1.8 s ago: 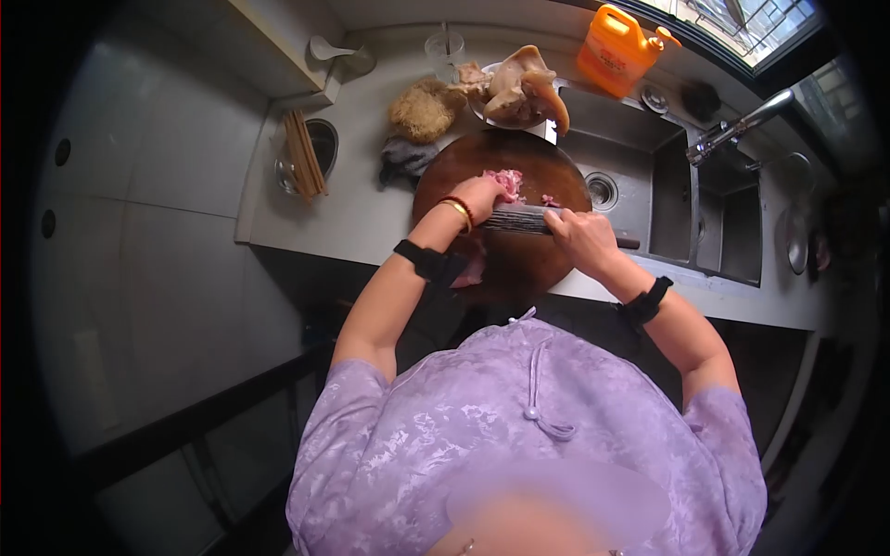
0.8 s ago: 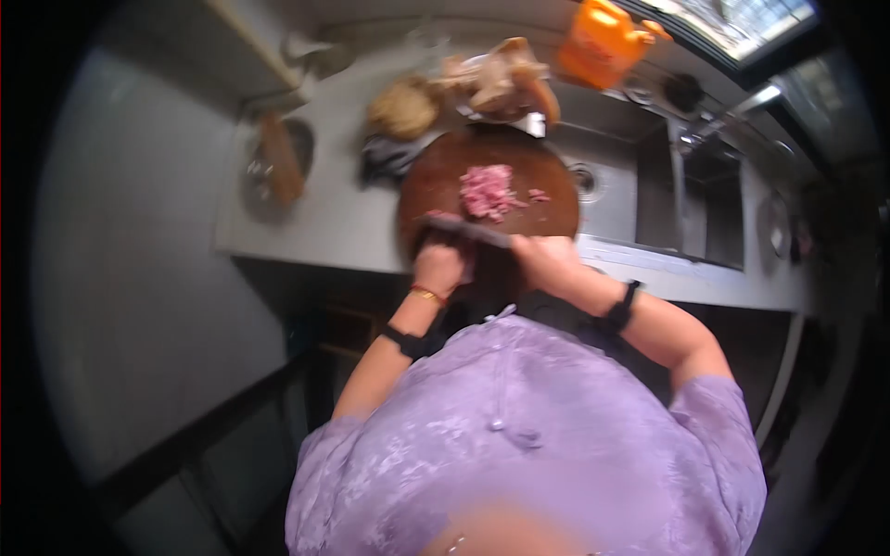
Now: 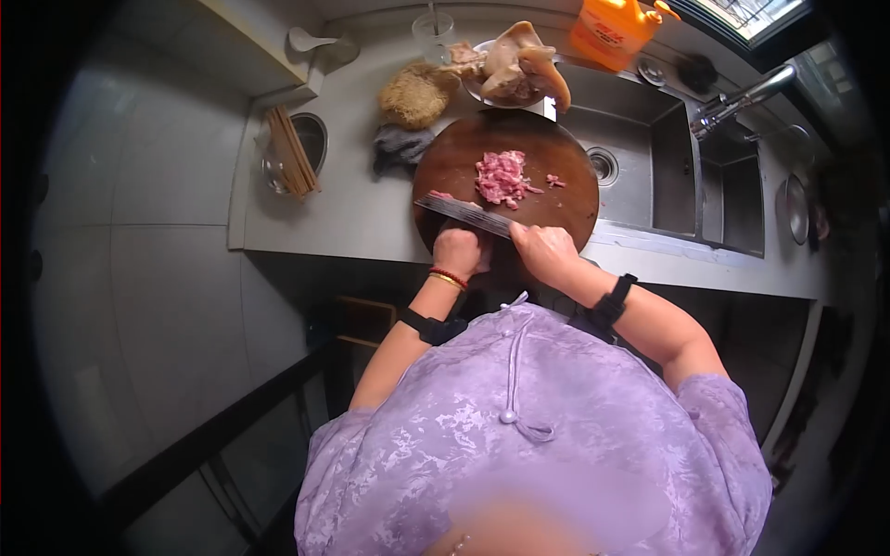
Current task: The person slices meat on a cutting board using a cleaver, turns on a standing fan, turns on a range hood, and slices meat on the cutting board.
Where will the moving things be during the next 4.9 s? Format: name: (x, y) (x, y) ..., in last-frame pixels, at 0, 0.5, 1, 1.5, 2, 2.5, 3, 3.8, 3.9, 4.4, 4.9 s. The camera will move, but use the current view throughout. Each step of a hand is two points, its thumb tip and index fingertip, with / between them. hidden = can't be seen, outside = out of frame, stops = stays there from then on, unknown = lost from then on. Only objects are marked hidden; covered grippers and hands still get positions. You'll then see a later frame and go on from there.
steel cleaver: (466, 214) (470, 214) (497, 224) (504, 201) (476, 205) (483, 222) (492, 218) (488, 220) (469, 215) (514, 177) (531, 179)
left hand: (480, 236)/(476, 224) (481, 232)/(477, 217) (486, 229)/(483, 218) (482, 232)/(482, 219) (481, 232)/(477, 216) (485, 232)/(481, 217) (482, 233)/(481, 221) (484, 232)/(479, 223) (485, 234)/(481, 223) (459, 231)/(445, 219) (481, 204)/(474, 200)
right hand: (527, 241)/(529, 238) (529, 242)/(528, 237) (555, 252)/(554, 245) (562, 236)/(562, 228) (532, 227)/(531, 217) (541, 240)/(540, 233) (558, 236)/(557, 226) (547, 240)/(548, 233) (522, 232)/(524, 227) (556, 195)/(559, 194) (570, 210)/(578, 206)

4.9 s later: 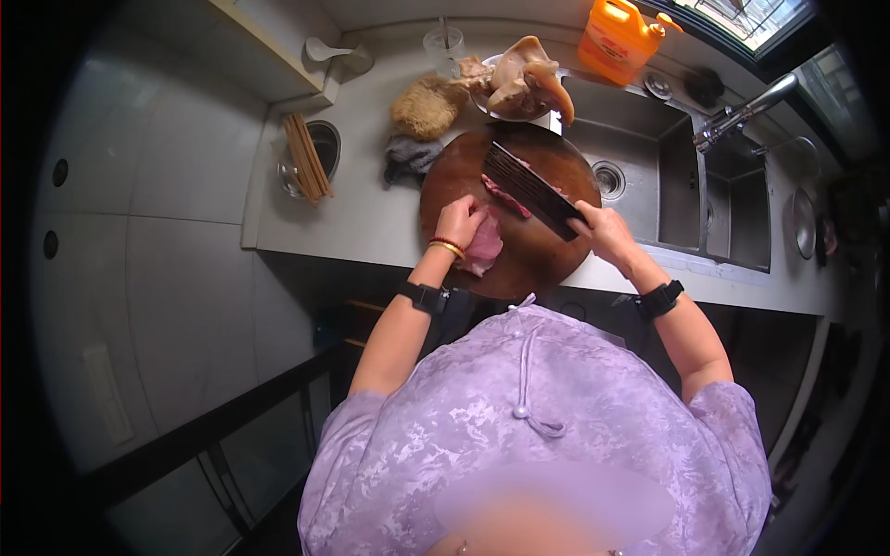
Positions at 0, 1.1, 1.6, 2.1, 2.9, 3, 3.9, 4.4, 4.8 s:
steel cleaver: (533, 190) (497, 202) (483, 201) (477, 199) (505, 203) (512, 196) (505, 184) (531, 205) (501, 201)
chunk of raw pork: (481, 242) (485, 223) (486, 227) (488, 226) (480, 228) (480, 230) (481, 222) (478, 224) (483, 230)
left hand: (485, 213)/(479, 210) (495, 227)/(495, 212) (496, 227)/(493, 212) (499, 225)/(497, 208) (492, 229)/(488, 212) stops
right hand: (569, 221)/(577, 217) (550, 234)/(549, 228) (540, 234)/(539, 228) (533, 230)/(533, 224) (558, 231)/(556, 223) (562, 229)/(562, 220) (555, 224)/(556, 219) (577, 239)/(583, 234) (553, 229)/(555, 224)

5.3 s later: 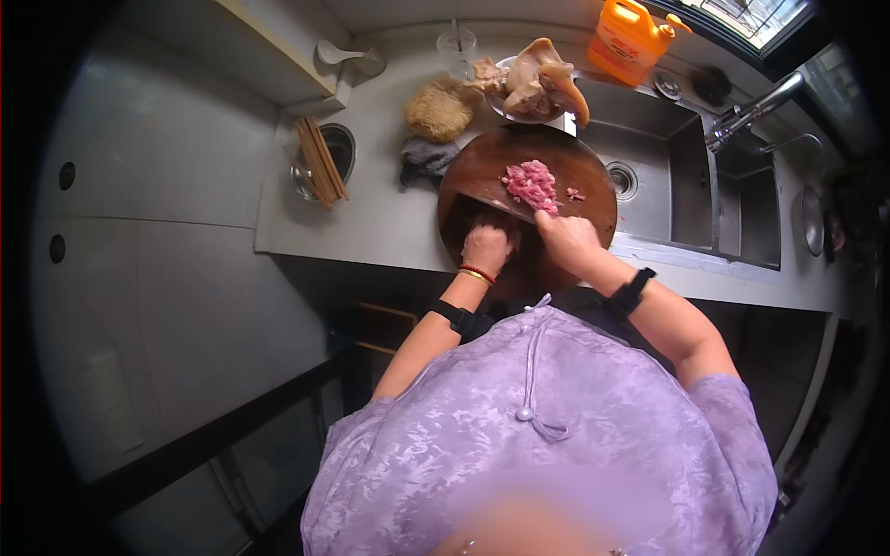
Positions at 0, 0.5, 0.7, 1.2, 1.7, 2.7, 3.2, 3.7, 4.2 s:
steel cleaver: (496, 206) (519, 214) (488, 196) (527, 222) (507, 205) (524, 192) (555, 210) (504, 208) (544, 216)
right hand: (550, 231)/(550, 227) (574, 238)/(573, 229) (542, 223)/(544, 219) (585, 244)/(585, 239) (557, 233)/(560, 227) (569, 223)/(577, 218) (598, 243)/(607, 239) (553, 237)/(557, 231) (584, 245)/(595, 241)

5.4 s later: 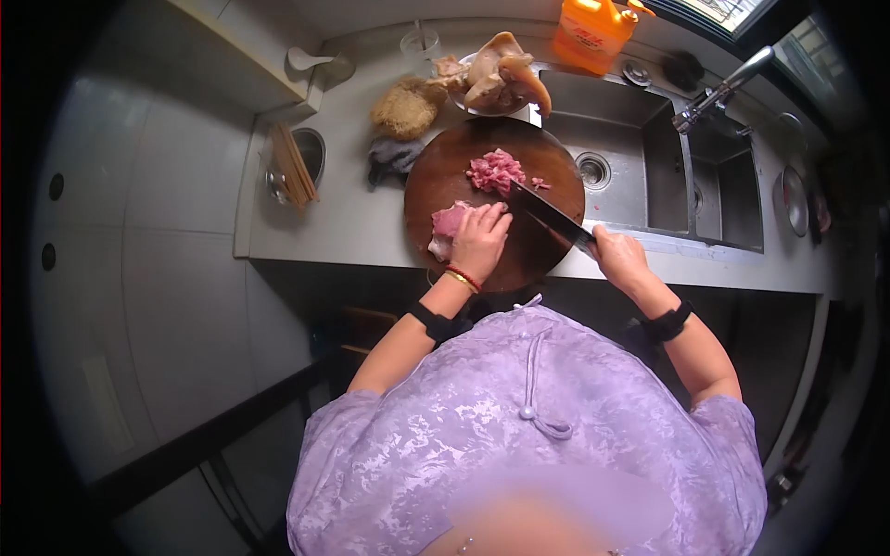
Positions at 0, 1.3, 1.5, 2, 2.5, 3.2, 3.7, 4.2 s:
steel cleaver: (548, 215) (504, 205) (468, 210) (482, 177) (516, 182) (510, 202) (516, 200) (525, 196)
chunk of raw pork: (452, 229) (462, 222) (462, 226) (463, 218) (465, 222) (464, 224) (467, 224) (463, 209)
left hand: (504, 235)/(506, 220) (470, 235)/(466, 213) (474, 229)/(466, 204) (468, 233)/(466, 212) (467, 236)/(464, 215) (475, 236)/(471, 215) (474, 229)/(459, 206) (440, 183)/(448, 190)
right hand: (589, 243)/(598, 241) (553, 221)/(555, 214) (525, 226)/(525, 221) (530, 204)/(538, 196) (555, 204)/(564, 196) (553, 227)/(562, 225) (557, 226)/(567, 225) (562, 224)/(572, 224)

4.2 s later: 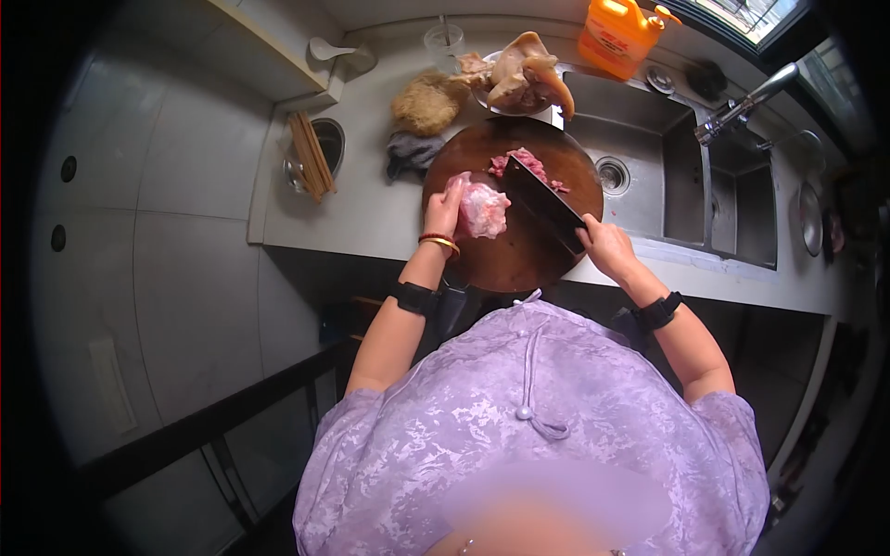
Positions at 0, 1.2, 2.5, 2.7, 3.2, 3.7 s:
steel cleaver: (544, 199) (507, 201) (465, 177) (488, 192) (528, 196) (542, 195)
chunk of raw pork: (481, 208) (461, 209) (461, 209) (464, 207) (471, 219) (490, 217)
left hand: (459, 182)/(467, 188) (488, 228)/(499, 209) (490, 225)/(496, 212) (490, 227)/(494, 218) (460, 205)/(446, 186) (486, 209)/(472, 205)
right hand: (580, 230)/(589, 230) (555, 240)/(555, 232) (519, 220)/(518, 210) (537, 234)/(539, 227) (565, 234)/(574, 230) (579, 229)/(589, 226)

